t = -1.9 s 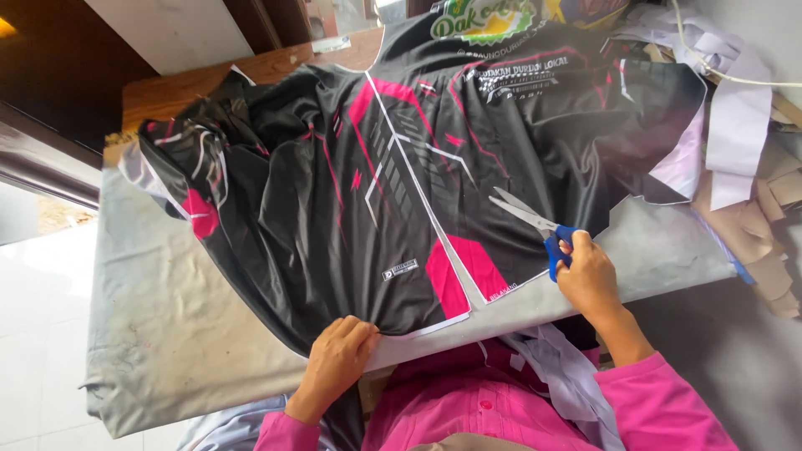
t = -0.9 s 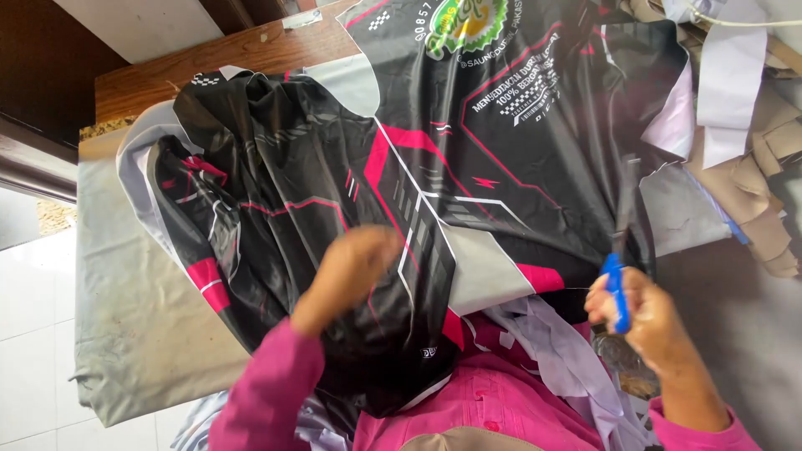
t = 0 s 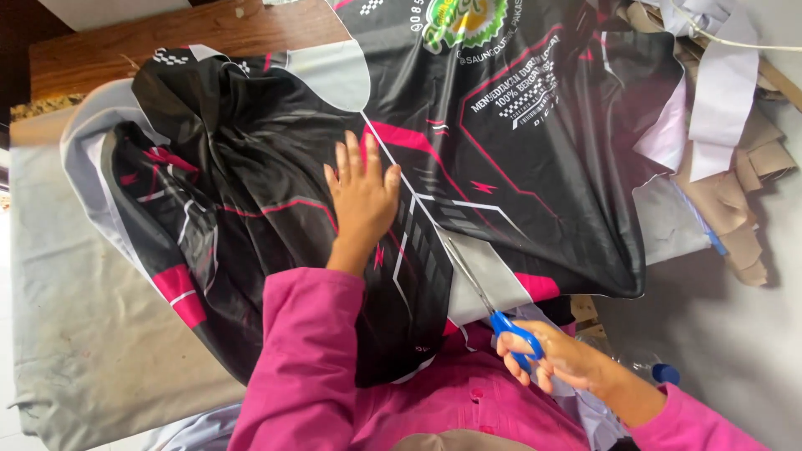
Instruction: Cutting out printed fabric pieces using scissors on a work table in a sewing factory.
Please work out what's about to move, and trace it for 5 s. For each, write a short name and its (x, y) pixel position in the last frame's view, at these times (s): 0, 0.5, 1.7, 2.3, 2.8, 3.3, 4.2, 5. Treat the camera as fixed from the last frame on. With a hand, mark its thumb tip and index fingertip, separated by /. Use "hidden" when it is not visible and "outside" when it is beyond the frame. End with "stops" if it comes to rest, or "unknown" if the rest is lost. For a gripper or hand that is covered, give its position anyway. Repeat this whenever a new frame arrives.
blue-handled scissors: (491, 311) (464, 267) (464, 260) (447, 243) (435, 230) (435, 231) (409, 196) (399, 183)
left hand: (387, 167)/(361, 136) (362, 170)/(338, 146) stops
right hand: (500, 337)/(503, 354) (468, 284)/(475, 305) (468, 281)/(477, 297) (452, 258)/(460, 281) (440, 245)/(448, 269) (436, 248)/(448, 266) (412, 213)/(424, 238) (398, 195)/(411, 220)

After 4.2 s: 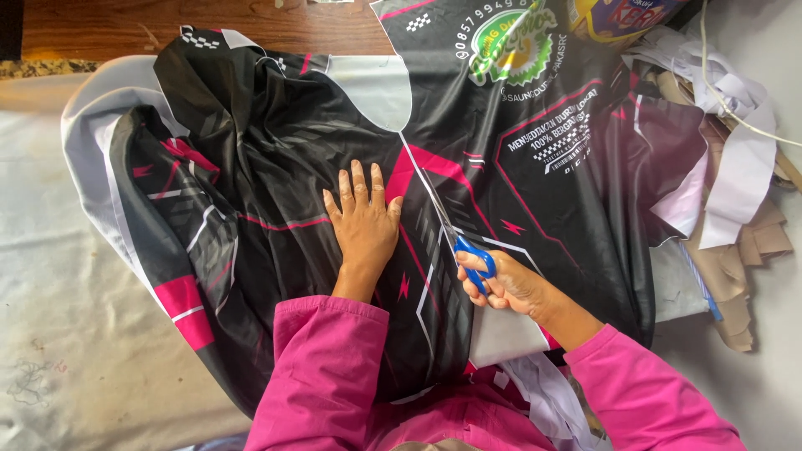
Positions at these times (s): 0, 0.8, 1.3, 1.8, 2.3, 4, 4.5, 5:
blue-handled scissors: (452, 233) (444, 218) (437, 204) (431, 196) (438, 202) hidden (651, 322) (678, 236)
black fabric panel with green logo and white text: (554, 175) (554, 175) (554, 175) (554, 175) (554, 175) (428, 310) hidden hidden
left hand: (400, 197)/(375, 167) (400, 197)/(374, 167) (400, 197)/(374, 167) (399, 198)/(374, 168) (399, 199)/(374, 167) (329, 303)/(324, 269) unknown
right hand: (456, 251)/(461, 277) (443, 231)/(449, 256) (436, 217)/(442, 244) (427, 204)/(433, 231) (434, 219)/(443, 239) unknown

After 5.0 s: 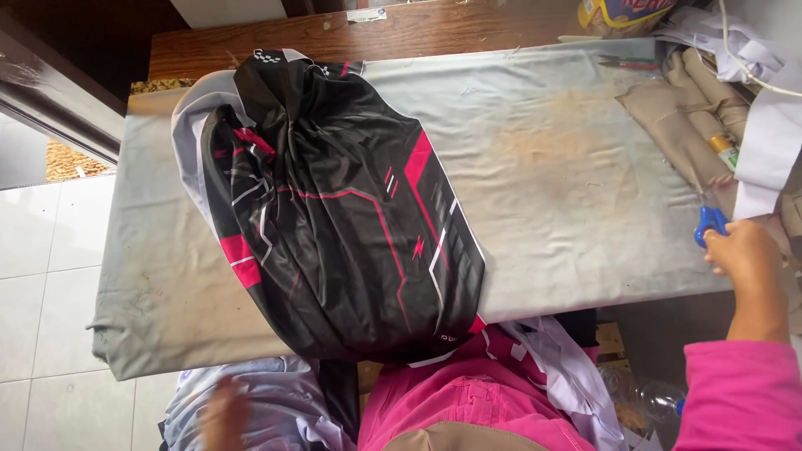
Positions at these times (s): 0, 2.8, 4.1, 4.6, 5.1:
blue-handled scissors: (706, 208) hidden hidden (692, 220) (692, 220)
black and pink two-panel fabric with white border: hidden (501, 249) (438, 89) (441, 143) (446, 170)

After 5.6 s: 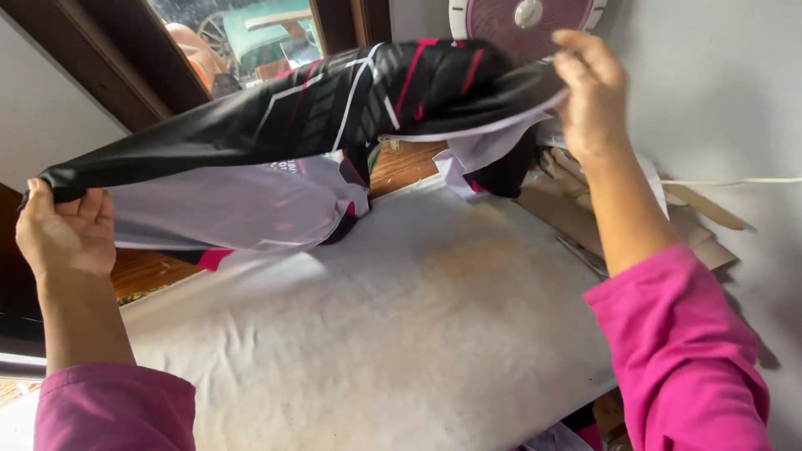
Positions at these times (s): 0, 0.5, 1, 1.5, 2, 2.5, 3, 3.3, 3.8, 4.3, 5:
blue-handled scissors: (614, 281) (614, 281) (614, 281) (614, 281) (614, 281) (614, 281) (614, 281) (614, 281) (614, 281) (629, 309) (615, 313)
black and pink two-panel fabric with white border: (345, 113) (367, 229) (379, 237) (377, 243) (377, 253) (359, 254) (395, 239) (405, 246) (437, 269) (433, 298) (433, 298)
left hand: (32, 182)/(59, 181) (210, 291)/(201, 292) (318, 289)/(319, 276) (290, 299)/(281, 284) (283, 286)/(272, 266) (285, 279)/(292, 261) (313, 234)/(314, 205) (370, 266)/(362, 240) outside/(522, 407) outside/(487, 428) outside/(481, 430)
right hand: (561, 62)/(560, 40) (530, 359)/(517, 349) (547, 332)/(553, 325) (537, 345)/(544, 343) (518, 413)/(527, 415) (491, 274)/(484, 254) (547, 282)/(540, 263) (483, 358)/(456, 339) (630, 326)/(630, 312) (650, 344)/(661, 344) (633, 346)/(633, 346)

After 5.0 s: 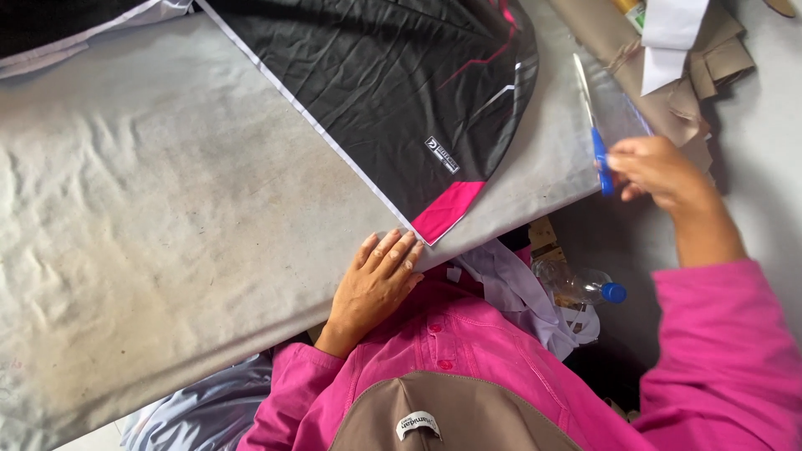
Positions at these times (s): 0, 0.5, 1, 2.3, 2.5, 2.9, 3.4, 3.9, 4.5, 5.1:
blue-handled scissors: (594, 130) (480, 315) (483, 315) (475, 305) (469, 298) (464, 293) (452, 276) (451, 277) (439, 263) (435, 251)
black and pink two-panel fabric with white border: (357, 56) (357, 56) (357, 56) (376, 61) (368, 53) (360, 50) (341, 44) (330, 41) (314, 43) (306, 45)
left hand: (421, 273)/(422, 244) (422, 265)/(418, 241) (422, 261)/(417, 237) (414, 232)/(409, 248) (412, 233)/(409, 247) (410, 233)/(409, 245) (410, 234)/(407, 245) (405, 234)/(404, 249) (411, 240)/(402, 257) (413, 248)/(405, 262)
right hand: (601, 168)/(599, 169) (497, 350)/(500, 350) (495, 348)/(496, 352) (481, 337)/(490, 344) (479, 334)/(489, 335) (472, 328)/(482, 332) (463, 308)/(471, 315) (461, 314)/(471, 315) (450, 292)/(460, 300) (448, 281)/(459, 288)

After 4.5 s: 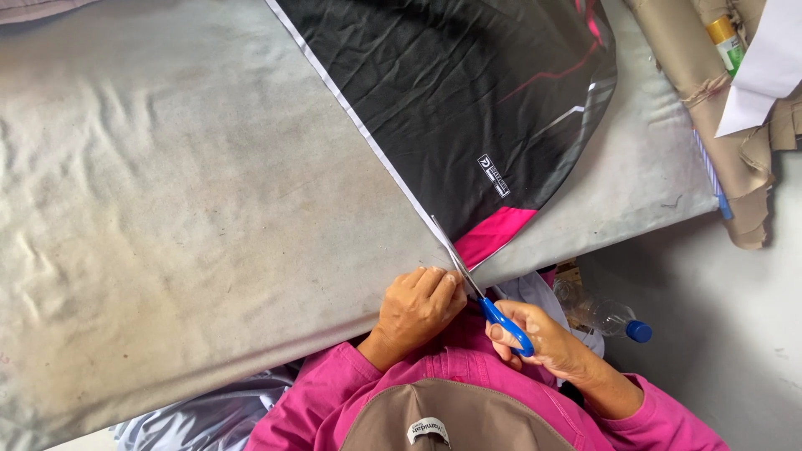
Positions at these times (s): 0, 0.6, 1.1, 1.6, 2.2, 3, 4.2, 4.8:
blue-handled scissors: (481, 298) (479, 285) (472, 278) (461, 260) (454, 244) (450, 245) (430, 223) (429, 222)
black and pink two-panel fabric with white border: (426, 73) (420, 71) (413, 66) (406, 65) (399, 55) (396, 49) (387, 40) (387, 40)
left hand: (456, 273)/(445, 291) (456, 281)/(446, 295) (456, 289)/(450, 291) (458, 292)/(447, 297) (460, 296)/(447, 302) stops
right hand: (489, 330)/(495, 336) (488, 318)/(497, 324) (475, 310)/(489, 319) (468, 288)/(473, 299) (462, 269)/(468, 283) (454, 277)/(470, 286) (432, 247)/(447, 263) (431, 248)/(448, 262)

